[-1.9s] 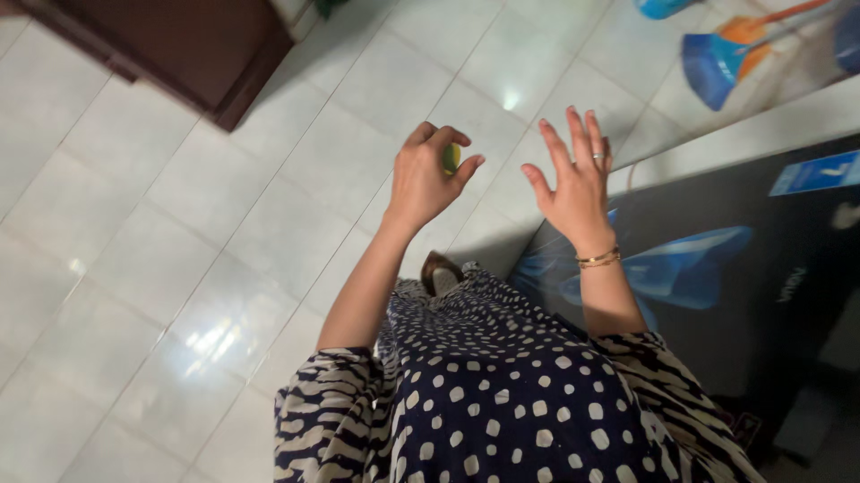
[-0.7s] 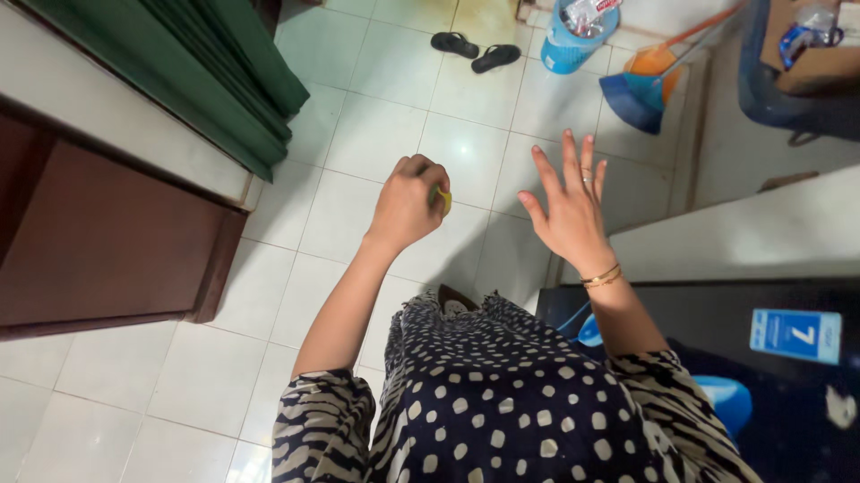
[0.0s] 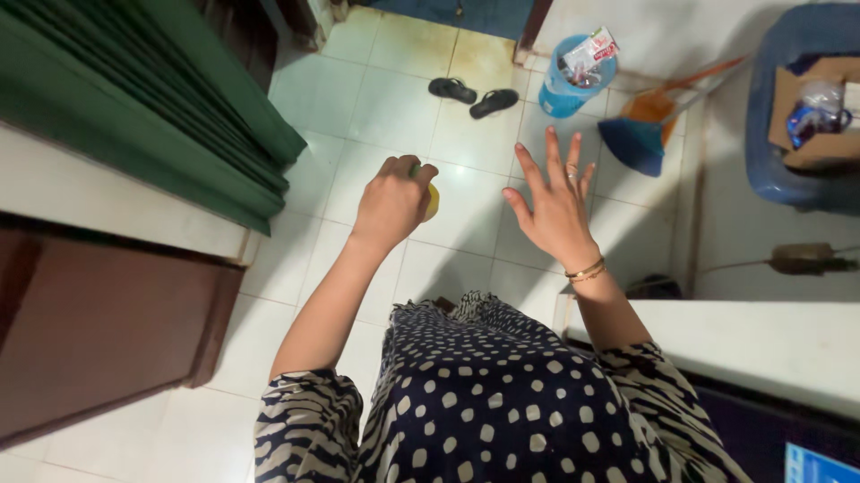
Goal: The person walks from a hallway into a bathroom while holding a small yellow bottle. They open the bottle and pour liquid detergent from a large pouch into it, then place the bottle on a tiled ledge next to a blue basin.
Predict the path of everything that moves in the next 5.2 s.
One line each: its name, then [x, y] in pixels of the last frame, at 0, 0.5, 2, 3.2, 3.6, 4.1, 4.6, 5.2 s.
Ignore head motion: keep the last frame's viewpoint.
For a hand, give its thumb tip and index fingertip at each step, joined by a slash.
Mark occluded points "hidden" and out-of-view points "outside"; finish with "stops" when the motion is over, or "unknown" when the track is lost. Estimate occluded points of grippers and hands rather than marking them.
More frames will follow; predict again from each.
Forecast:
small yellow bottle: [430, 201] [420, 51] outside outside outside outside outside outside
green pump dispenser top: [415, 173] hidden outside outside outside outside outside outside
left hand: [421, 191]/[430, 173] [410, 85]/[424, 62] outside outside outside outside outside outside
right hand: [505, 193]/[517, 150] [488, 104]/[503, 63] outside outside outside outside outside outside

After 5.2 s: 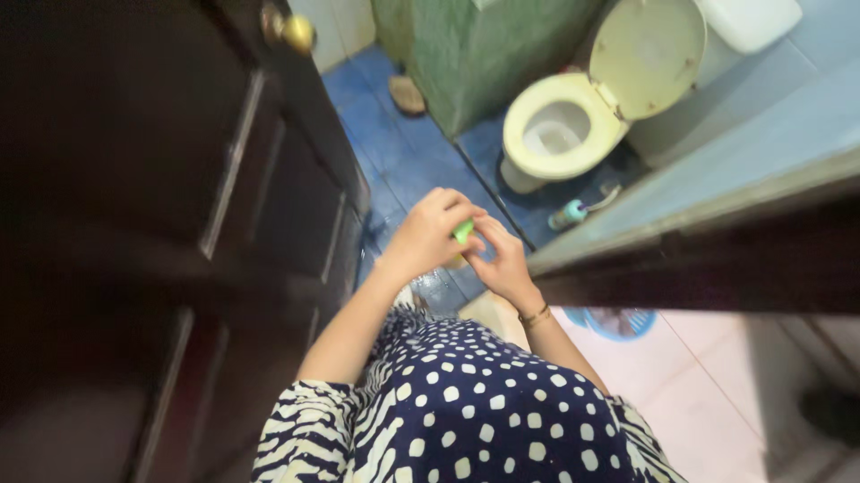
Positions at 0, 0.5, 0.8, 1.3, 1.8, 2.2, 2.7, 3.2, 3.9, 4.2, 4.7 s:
small yellow bottle: [458, 250] [405, 56] outside outside outside outside outside outside stops
green pump dispenser top: [464, 231] [402, 8] outside outside outside outside outside stops
door with brass knob: [175, 228] [175, 228] [175, 228] [175, 228] [175, 228] [175, 228] [175, 228] [175, 228] [237, 37] [308, 50] [439, 194]
left hand: [475, 245]/[479, 214] [430, 61]/outside outside outside outside outside outside outside outside outside [448, 42]/[465, 34]
right hand: [465, 248]/[469, 221] [420, 84]/[418, 53] outside outside outside outside outside outside outside outside [417, 20]/[426, 26]

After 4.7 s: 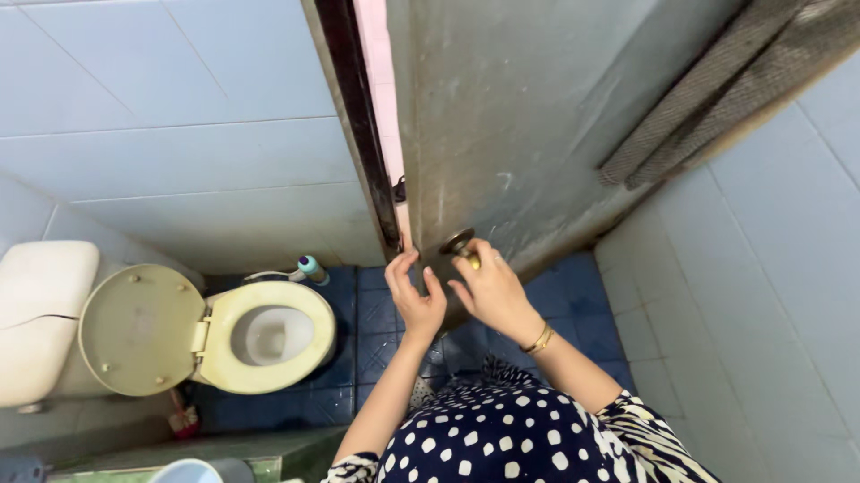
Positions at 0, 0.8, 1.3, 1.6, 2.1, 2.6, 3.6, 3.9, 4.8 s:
door with brass knob: [517, 134] [485, 85] [471, 81] [435, 144] [367, 263] [367, 263] hidden hidden hidden
light blue water dipper: [191, 474] [191, 474] [191, 474] [191, 474] [191, 474] outside outside stops
left hand: [427, 270]/[414, 254] [374, 152]/[364, 141] [320, 190]/[312, 184] [276, 304]/[266, 300] outside outside outside outside outside
right hand: [453, 285]/[455, 261] [396, 174]/[401, 158] [385, 137]/[390, 114] [367, 148]/[371, 118] outside outside outside outside outside

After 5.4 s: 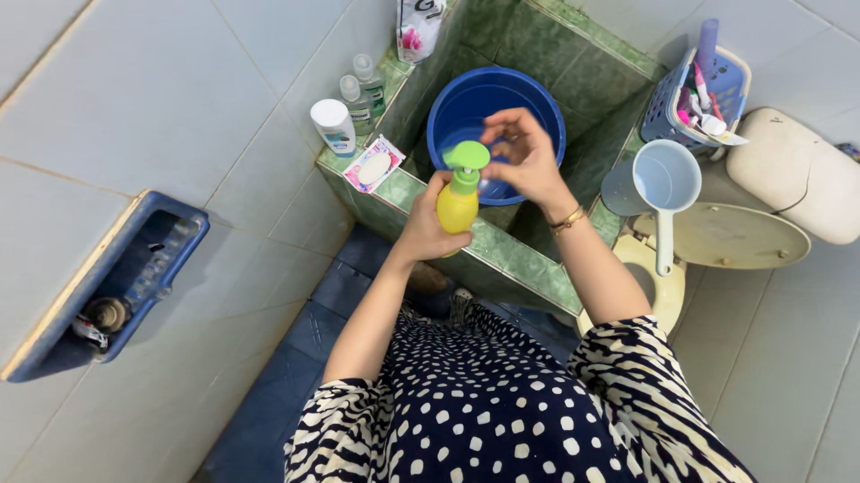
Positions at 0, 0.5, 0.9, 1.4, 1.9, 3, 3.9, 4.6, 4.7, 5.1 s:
small yellow bottle: [457, 209] [468, 204] [459, 206] [438, 200] [417, 196] [418, 188] stops
green pump dispenser top: [466, 166] [496, 148] [524, 89] [421, 110] [361, 128] [353, 118] stops
left hand: [471, 230]/[464, 181] [479, 230]/[476, 182] [469, 225]/[466, 181] [453, 212]/[432, 174] [435, 200]/[400, 176] [441, 190]/[397, 168] [439, 197]/[390, 175] stops
right hand: [479, 170]/[488, 120] [494, 168]/[492, 128] [519, 102]/[524, 71] [419, 128]/[423, 106] [362, 143]/[369, 122] [349, 129]/[356, 110] [341, 139]/[349, 114] stops

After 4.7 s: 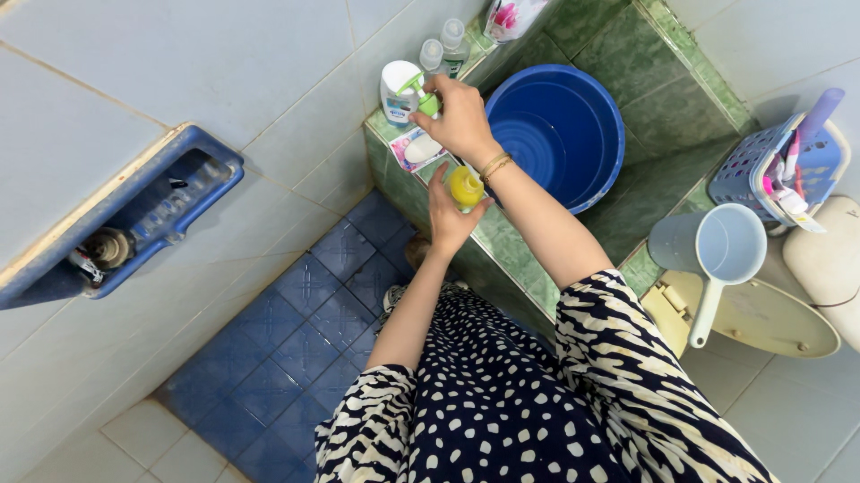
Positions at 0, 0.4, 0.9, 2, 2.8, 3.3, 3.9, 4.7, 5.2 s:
white and pink soap refill pouch: [513, 17] [513, 17] [513, 17] hidden [624, 82] [641, 162] [572, 198] [574, 183] [604, 153]
left hand: [491, 201]/[442, 164] [488, 200]/[442, 165] [487, 200]/[442, 165] [472, 233]/[427, 204] [628, 138]/[604, 74] [664, 188]/[660, 188] [668, 175]/[661, 145] [659, 155]/[650, 148] [524, 158]/[535, 138]

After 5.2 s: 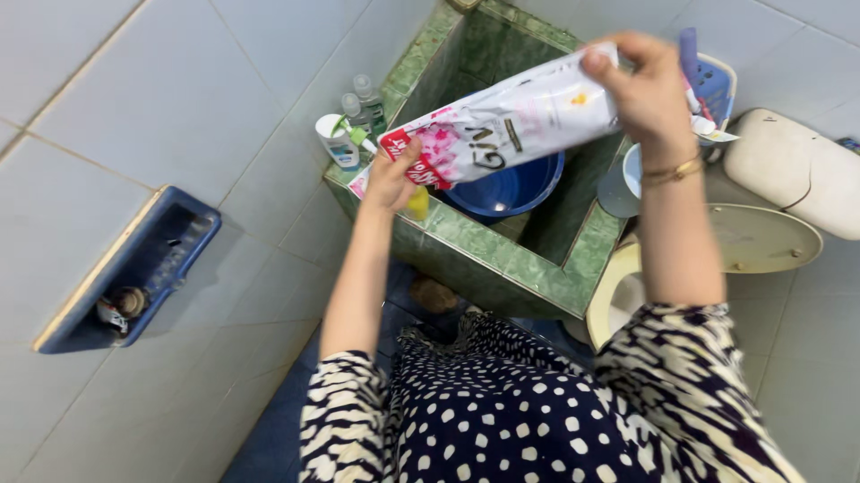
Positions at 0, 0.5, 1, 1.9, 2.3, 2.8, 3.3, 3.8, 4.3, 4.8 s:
white and pink soap refill pouch: [497, 127] [448, 85] [391, 87] [441, 98] [437, 109] [439, 109] [439, 115] stops
left hand: [416, 141]/[424, 127] [369, 155]/[378, 116] [333, 135]/[339, 115] [399, 179]/[397, 172] [406, 182]/[402, 174] [408, 186]/[409, 171] [412, 188]/[408, 172] [414, 189]/[409, 173] [402, 187]/[378, 148] [405, 169]/[396, 157]

